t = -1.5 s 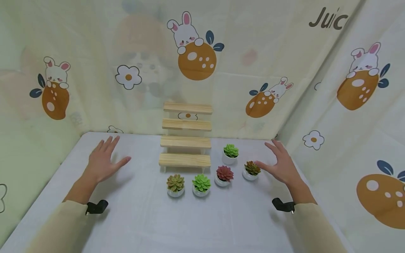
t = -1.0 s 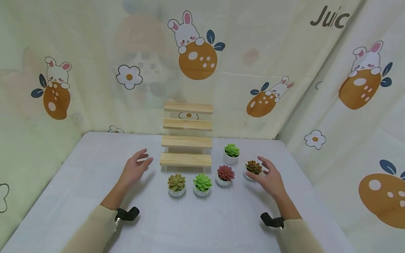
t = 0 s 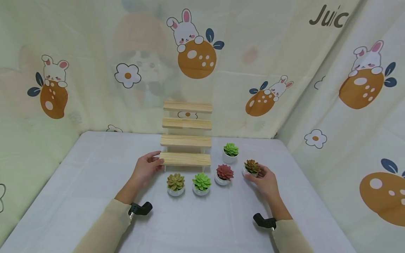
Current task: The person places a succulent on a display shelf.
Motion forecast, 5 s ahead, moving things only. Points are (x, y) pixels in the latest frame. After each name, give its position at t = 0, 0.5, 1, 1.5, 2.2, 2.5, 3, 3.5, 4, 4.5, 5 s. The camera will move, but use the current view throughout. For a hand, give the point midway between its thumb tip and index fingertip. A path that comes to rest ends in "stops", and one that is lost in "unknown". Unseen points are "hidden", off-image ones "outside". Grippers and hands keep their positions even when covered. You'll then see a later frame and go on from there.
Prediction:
brown-green succulent in white pot: (251, 169) (251, 168) (249, 161) (239, 146) (213, 120) (203, 112) (188, 100) (179, 96) (175, 97) stops
right hand: (256, 168) (255, 168) (252, 161) (243, 146) (218, 123) (209, 115) (195, 104) (185, 101) (182, 100) (183, 100) (190, 102)

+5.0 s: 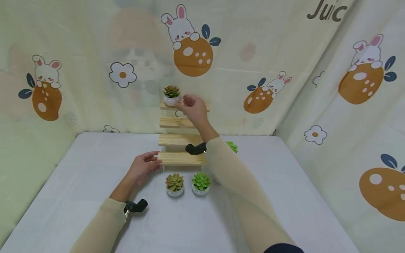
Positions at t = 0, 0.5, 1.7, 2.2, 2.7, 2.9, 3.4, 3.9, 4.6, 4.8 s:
red succulent in white pot: (222, 174) (222, 174) (222, 174) (223, 173) (223, 173) (223, 173) (223, 169) (220, 158) (212, 138) (210, 132)
right hand: (187, 101) (200, 113) (228, 165) (231, 169) (228, 172) (227, 173) (227, 169) (224, 158) (217, 140) (215, 134)

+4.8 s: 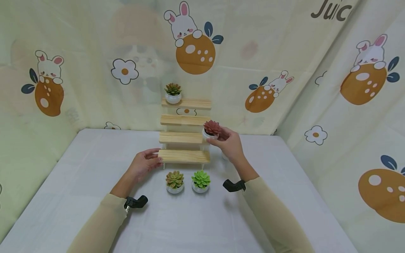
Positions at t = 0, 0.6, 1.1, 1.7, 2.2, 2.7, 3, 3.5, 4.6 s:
red succulent in white pot: (211, 130) (207, 110) (203, 97) stops
right hand: (216, 133) (212, 113) (208, 101) (206, 98) (206, 99) (209, 99) (216, 107) (228, 124) (236, 147)

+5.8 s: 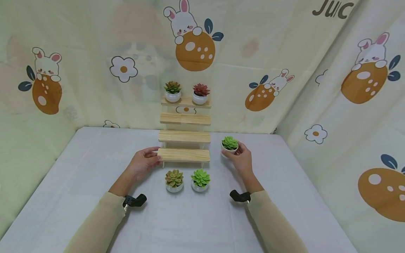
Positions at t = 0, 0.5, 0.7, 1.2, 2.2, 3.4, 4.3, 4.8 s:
green succulent in tall white pot: (230, 146) (227, 140) (225, 137) (213, 130) (184, 117) (172, 111) stops
right hand: (233, 145) (232, 139) (230, 137) (219, 130) (192, 115) (181, 110) (188, 116) (201, 139)

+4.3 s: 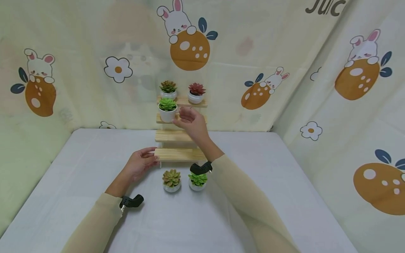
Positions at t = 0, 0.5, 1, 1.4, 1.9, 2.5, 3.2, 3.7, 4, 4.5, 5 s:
bright green succulent in round white pot: (197, 181) (197, 181) (197, 181) (197, 179) (198, 179) (198, 176) (198, 149) (197, 131) (197, 124) (197, 117) (197, 113)
right hand: (184, 115) (198, 139) (203, 163) (205, 174) (205, 178) (204, 177) (205, 150) (203, 133) (203, 126) (203, 118) (204, 116)

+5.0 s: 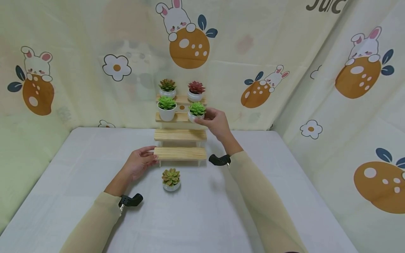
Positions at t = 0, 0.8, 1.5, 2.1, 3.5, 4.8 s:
yellow-green succulent in white pot: (171, 179) (171, 179) (171, 179) (171, 179) (171, 179) (169, 157)
right hand: (203, 115) (203, 113) (204, 115) (205, 134) (179, 178) (178, 158)

